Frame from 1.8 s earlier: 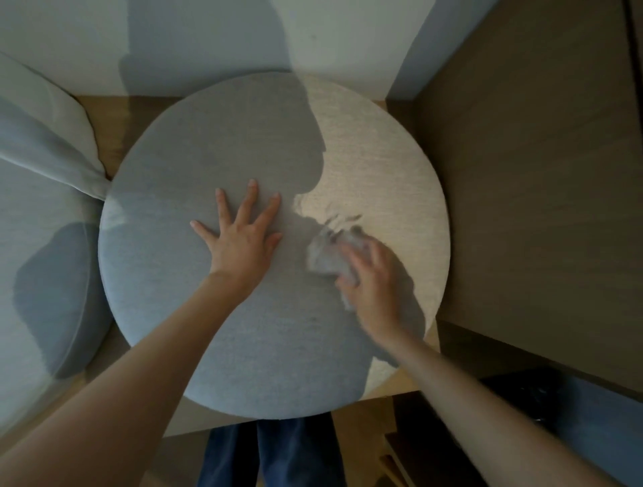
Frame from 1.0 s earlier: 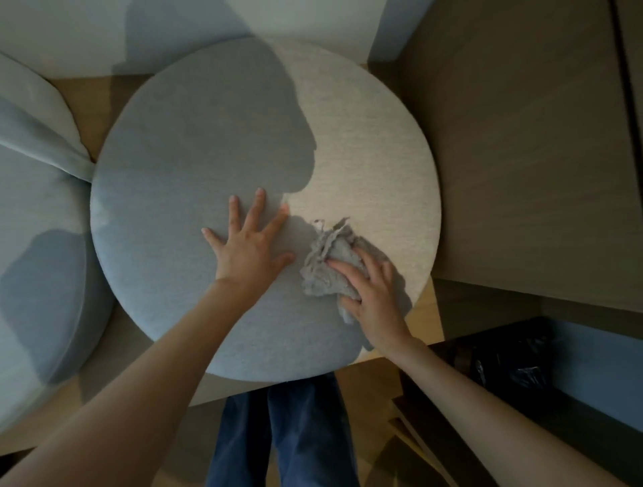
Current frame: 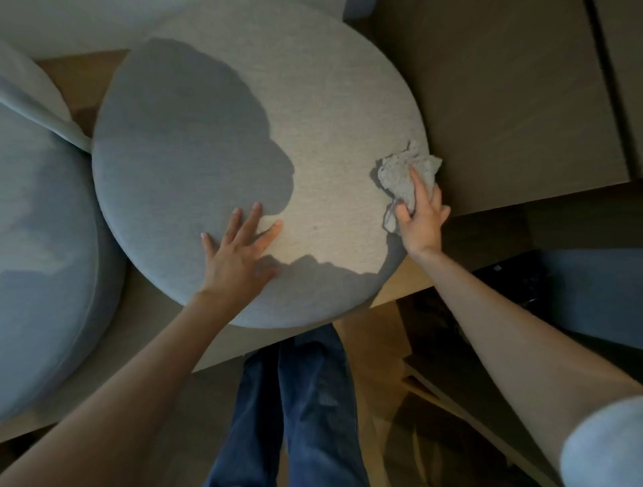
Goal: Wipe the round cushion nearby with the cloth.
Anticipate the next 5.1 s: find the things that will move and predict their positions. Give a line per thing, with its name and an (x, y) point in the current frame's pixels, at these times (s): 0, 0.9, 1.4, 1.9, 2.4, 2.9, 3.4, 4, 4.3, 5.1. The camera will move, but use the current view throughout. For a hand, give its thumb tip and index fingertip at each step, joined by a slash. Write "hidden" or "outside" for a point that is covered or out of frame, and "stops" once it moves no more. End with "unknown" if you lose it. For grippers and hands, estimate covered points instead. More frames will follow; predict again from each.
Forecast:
gray cleaning cloth: (406, 179) (303, 291) (302, 78) (262, 20) (302, 280) (204, 8) (256, 201) (252, 222) (197, 63) (268, 285)
left hand: (275, 266)/(274, 217) (270, 270)/(272, 219) (212, 213)/(201, 166) (202, 174)/(182, 128) (198, 188)/(190, 150) (195, 186)/(157, 144) (188, 187)/(157, 147) (195, 275)/(166, 237) (174, 229)/(137, 198) (169, 237)/(134, 202)
right hand: (403, 200)/(410, 164) (307, 321)/(305, 284) (313, 105)/(308, 67) (273, 41)/(261, 1) (320, 295)/(296, 284) (222, 24)/outside (275, 213)/(256, 204) (277, 237)/(256, 219) (214, 84)/(193, 45) (284, 301)/(265, 298)

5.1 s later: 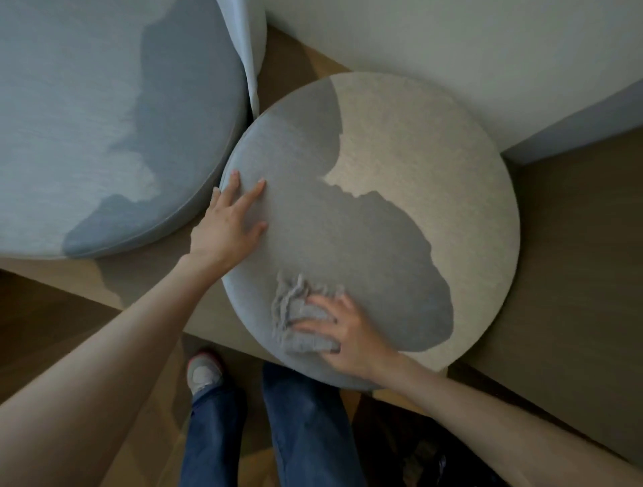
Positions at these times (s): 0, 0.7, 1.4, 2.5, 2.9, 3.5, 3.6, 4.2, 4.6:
gray cleaning cloth: (304, 316) (349, 82) (261, 328) (248, 279) (241, 139) (286, 305) (316, 318) (449, 402) (451, 375)
left hand: (263, 220)/(260, 176) (259, 224)/(256, 178) (235, 236)/(240, 191) (171, 220)/(207, 222) (159, 228)/(208, 231) (216, 262)/(227, 252) (248, 295)/(252, 267) (344, 391)/(368, 351) (338, 378)/(379, 342)
right hand: (308, 341)/(294, 325) (341, 95)/(356, 59) (272, 334)/(253, 323) (263, 301)/(252, 277) (244, 154)/(245, 130) (286, 322)/(290, 302) (317, 333)/(324, 313) (445, 414)/(459, 398) (429, 375)/(452, 361)

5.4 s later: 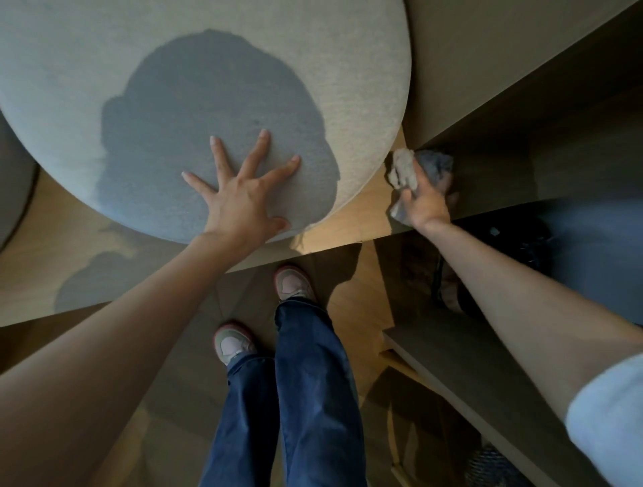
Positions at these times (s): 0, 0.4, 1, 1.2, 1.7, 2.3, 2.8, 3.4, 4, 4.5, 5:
gray cleaning cloth: (418, 175) (342, 231) (355, 223) (329, 241) (185, 268) (49, 213) (14, 309) (73, 294) (47, 217) outside outside
left hand: (285, 216)/(296, 150) (246, 233)/(261, 179) (248, 235)/(261, 183) (205, 227)/(219, 183) (28, 314)/(8, 259) outside outside outside outside outside outside
right hand: (403, 190)/(412, 160) (334, 256)/(336, 225) (336, 239)/(347, 215) (313, 255)/(323, 234) (174, 285)/(189, 246) (53, 236)/(41, 188) (47, 326)/outside (102, 314)/(56, 292) (56, 238)/(35, 198) (13, 334)/outside outside

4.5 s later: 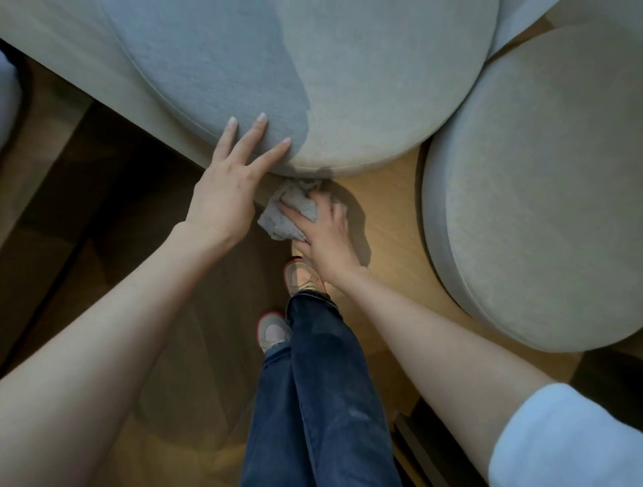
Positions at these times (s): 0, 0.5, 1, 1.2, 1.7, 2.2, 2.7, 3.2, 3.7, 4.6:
gray cleaning cloth: (290, 211) (416, 224) (456, 122) (474, 59) outside outside outside outside outside outside
left hand: (232, 183)/(283, 132) (281, 186)/(286, 131) (163, 20)/outside outside outside outside outside outside outside outside
right hand: (298, 237)/(283, 197) (413, 242)/(418, 206) (454, 149)/(462, 85) (469, 78)/(480, 33) outside outside outside outside outside outside

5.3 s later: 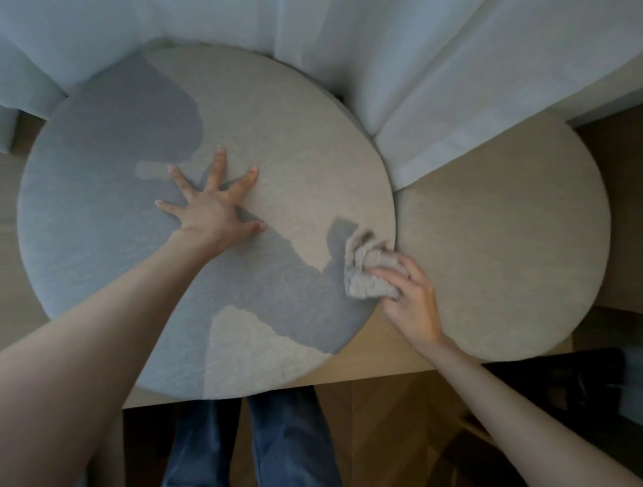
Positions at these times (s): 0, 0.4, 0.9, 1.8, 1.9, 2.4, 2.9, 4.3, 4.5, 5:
gray cleaning cloth: (371, 267) (303, 81) (339, 229) (275, 85) (285, 124) (357, 321) (227, 70) (205, 72) (216, 101) (303, 341)
left hand: (264, 223)/(255, 167) (264, 219)/(254, 165) (265, 221)/(255, 165) (265, 221)/(253, 164) (265, 220)/(254, 165) (256, 224)/(237, 175) (203, 242)/(183, 192) (200, 241)/(182, 185) (200, 243)/(183, 185) (202, 246)/(185, 190)
right hand: (374, 288)/(363, 268) (296, 83)/(303, 66) (338, 263)/(336, 241) (274, 112)/(275, 81) (290, 154)/(287, 126) (350, 350)/(358, 312) (232, 86)/(225, 54) (206, 89)/(207, 51) (225, 130)/(222, 100) (305, 371)/(298, 349)

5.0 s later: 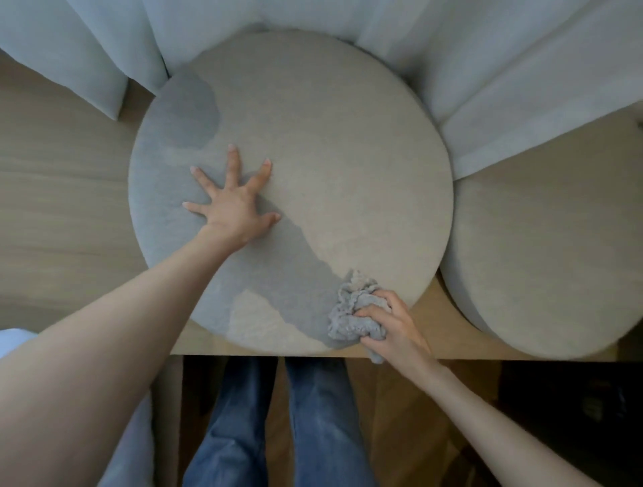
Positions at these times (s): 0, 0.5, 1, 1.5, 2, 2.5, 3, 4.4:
gray cleaning cloth: (359, 310) (290, 37) (194, 75) (274, 42) (239, 66) (140, 158) (325, 96) (364, 189)
left hand: (278, 214)/(269, 162) (250, 194)/(241, 153) (202, 197)/(127, 163) (191, 211)/(127, 164) (173, 226)/(132, 185) (162, 238)/(127, 202) (161, 240)/(124, 204) (166, 260)/(137, 230)
right hand: (360, 338)/(354, 318) (298, 63)/(297, 22) (206, 100)/(197, 69) (279, 65)/(282, 30) (246, 78)/(247, 65) (152, 183)/(142, 166) (322, 111)/(327, 94) (359, 213)/(365, 189)

